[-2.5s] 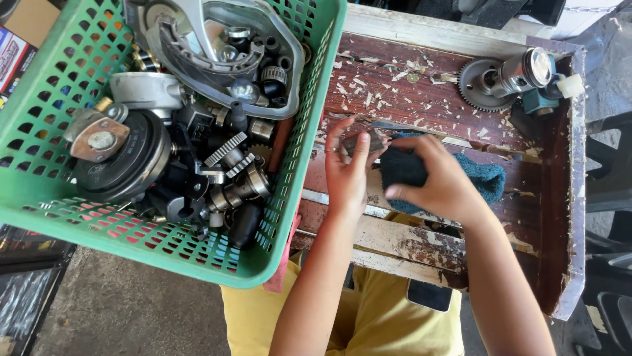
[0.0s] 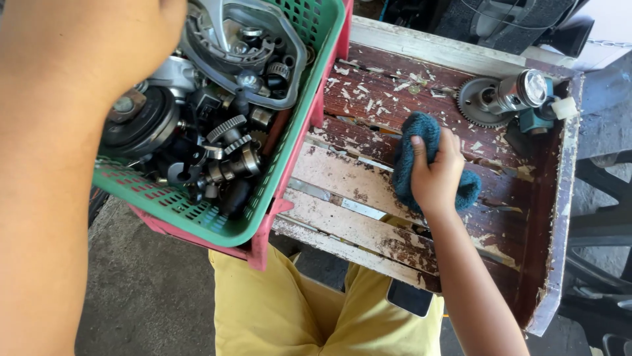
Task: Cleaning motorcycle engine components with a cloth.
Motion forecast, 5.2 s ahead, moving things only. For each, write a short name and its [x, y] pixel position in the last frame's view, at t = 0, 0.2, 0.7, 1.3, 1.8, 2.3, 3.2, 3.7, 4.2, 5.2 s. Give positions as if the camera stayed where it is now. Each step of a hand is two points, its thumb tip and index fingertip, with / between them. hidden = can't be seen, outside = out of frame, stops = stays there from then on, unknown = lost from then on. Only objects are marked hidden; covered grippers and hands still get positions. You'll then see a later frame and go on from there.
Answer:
teal knitted cloth: [427, 163] [419, 171] [437, 173] [414, 175] [436, 186] [432, 168] [423, 172] [425, 175] [435, 169] [429, 163]
silver engine piston: [523, 90] [523, 90] [523, 90] [533, 98] [468, 109] [353, 144] [378, 165] [375, 155] [380, 159] [361, 141]
right hand: [416, 138]/[424, 135] [368, 172]/[384, 147] [369, 164]/[371, 142] [365, 173]/[366, 157] [366, 179]/[377, 172] [439, 132]/[434, 139] [385, 147]/[396, 142] [377, 190]/[381, 176] [392, 158]/[402, 138] [400, 141]/[405, 136]

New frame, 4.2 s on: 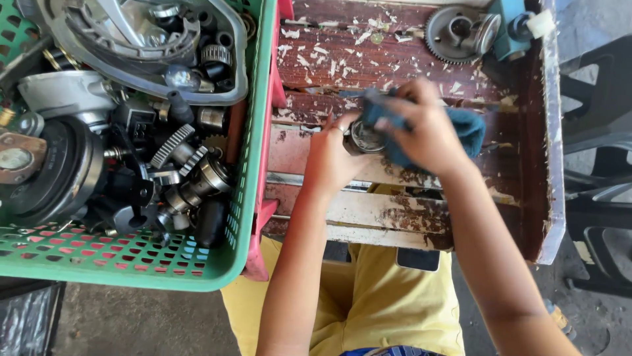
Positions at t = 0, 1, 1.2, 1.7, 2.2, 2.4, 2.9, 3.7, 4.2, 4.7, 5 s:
teal knitted cloth: [425, 133] [419, 129] [419, 134] [422, 143] [421, 144] [420, 143] [422, 141] [422, 141] [422, 143] [423, 145] [418, 151]
silver engine piston: [364, 135] [342, 123] [341, 124] [339, 122] [342, 122] [343, 122] [344, 126] [349, 126] [351, 121] stops
left hand: [384, 159]/[364, 119] [360, 130]/[326, 112] [359, 130]/[326, 112] [354, 130]/[324, 112] [363, 137]/[324, 115] [366, 136]/[326, 117] [364, 140]/[327, 118] [367, 141]/[333, 119] [369, 136]/[336, 107] [366, 139]/[337, 96] [363, 140]/[334, 97]
right hand: [377, 131]/[382, 106] [383, 112]/[386, 105] [374, 123]/[381, 101] [363, 134]/[366, 126] [360, 141]/[366, 127] [361, 139]/[367, 126] [356, 141]/[359, 102] [365, 139]/[362, 105] [365, 134]/[362, 101] [368, 133]/[369, 100] [373, 136]/[378, 107]

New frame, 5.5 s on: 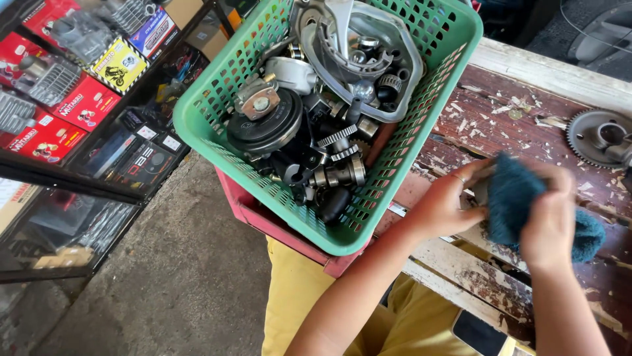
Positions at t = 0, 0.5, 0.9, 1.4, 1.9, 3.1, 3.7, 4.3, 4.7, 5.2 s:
teal knitted cloth: [533, 208] [521, 215] [532, 210] [531, 213] [536, 214] [549, 210] [534, 216] [534, 216] [534, 217] [533, 205]
left hand: [491, 210]/[496, 164] [474, 210]/[481, 161] [492, 217]/[480, 163] [486, 213]/[474, 158] [495, 217]/[482, 149] [489, 216]/[493, 157] [485, 208]/[478, 145] [486, 202]/[489, 149] [487, 202]/[493, 156] [487, 206]/[491, 165]
right hand: [554, 186]/[532, 173] [496, 182]/[489, 169] [536, 172]/[531, 168] [501, 178]/[515, 179] [498, 186]/[511, 175] [525, 174]/[538, 170] [509, 179]/[509, 181] [508, 182]/[512, 185] [514, 185]/[516, 187] [541, 172]/[537, 176]

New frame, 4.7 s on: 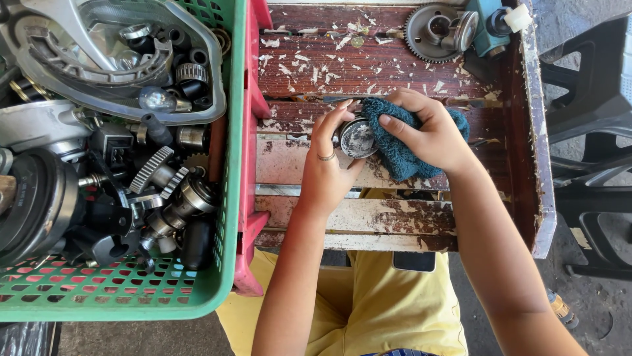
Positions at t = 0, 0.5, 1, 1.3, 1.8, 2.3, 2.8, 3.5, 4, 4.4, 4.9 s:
teal knitted cloth: [410, 141] [407, 129] [409, 128] [408, 128] [410, 140] [409, 141] [411, 123] stops
left hand: [366, 147]/[342, 103] [368, 150]/[347, 112] [370, 152]/[341, 132] [369, 152]/[335, 136] [370, 151]/[330, 134] [372, 153]/[337, 122] [369, 158]/[343, 128] [368, 163]/[350, 125] [368, 162]/[345, 126] [371, 159]/[340, 123] [373, 161]/[341, 114]
right hand: [382, 119]/[385, 120] [400, 95]/[398, 100] [404, 88]/[402, 94] [403, 91]/[402, 99] [382, 116]/[390, 121] [380, 118]/[386, 122] [412, 81]/[413, 90] stops

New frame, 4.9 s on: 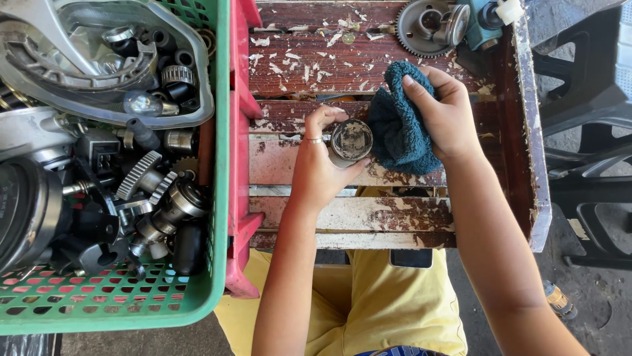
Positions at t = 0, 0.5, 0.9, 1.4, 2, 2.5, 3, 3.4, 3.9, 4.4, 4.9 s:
teal knitted cloth: [403, 121] [402, 121] [400, 121] [400, 122] [398, 124] [397, 135] [392, 125] [405, 129] [399, 131] [385, 137] [387, 133]
silver engine piston: [351, 140] [349, 136] [347, 136] [347, 138] [349, 144] [338, 147] [341, 142] [341, 141] [337, 138] [318, 129] [312, 130]
left hand: [368, 159]/[335, 113] [370, 152]/[329, 97] [369, 153]/[326, 98] [367, 153]/[326, 99] [367, 160]/[329, 117] [361, 156]/[333, 122] [360, 160]/[327, 116] [357, 158]/[324, 113] [358, 154]/[315, 107] [343, 141]/[300, 105] [333, 131]/[297, 110]
right hand: [404, 80]/[403, 88] [401, 81]/[401, 89] [398, 82]/[397, 89] [397, 84]/[396, 90] [385, 92]/[387, 98] [346, 148]/[355, 119] [358, 117]/[364, 100] [350, 113]/[356, 110] [359, 115]/[359, 112] [346, 141]/[344, 111] [357, 126]/[363, 121]

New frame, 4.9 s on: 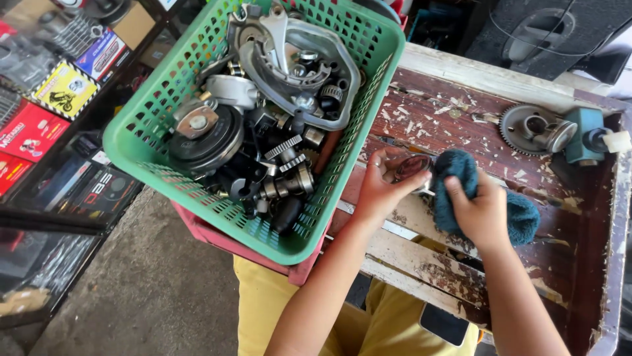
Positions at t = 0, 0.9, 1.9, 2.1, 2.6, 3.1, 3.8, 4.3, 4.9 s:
teal knitted cloth: [474, 198] [478, 196] [479, 218] [479, 218] [483, 219] [468, 202] [479, 211] stops
silver engine piston: [409, 170] [408, 160] [425, 198] [425, 196] [431, 195] [407, 179] [421, 186] [419, 184] [433, 194]
left hand: [429, 177]/[400, 151] [386, 151]/[405, 150] [418, 175]/[425, 185] [412, 174]/[420, 184] [423, 172]/[424, 193] [398, 156]/[412, 169] [409, 171]/[417, 172] [410, 165]/[413, 166] [429, 177]/[428, 178]
right hand: [448, 182]/[455, 180] [493, 173]/[495, 161] [428, 204]/[431, 192] [428, 203]/[429, 190] [433, 197]/[439, 188] [419, 191]/[424, 184] [413, 212]/[428, 198] [411, 228]/[428, 197] [438, 199]/[441, 205]

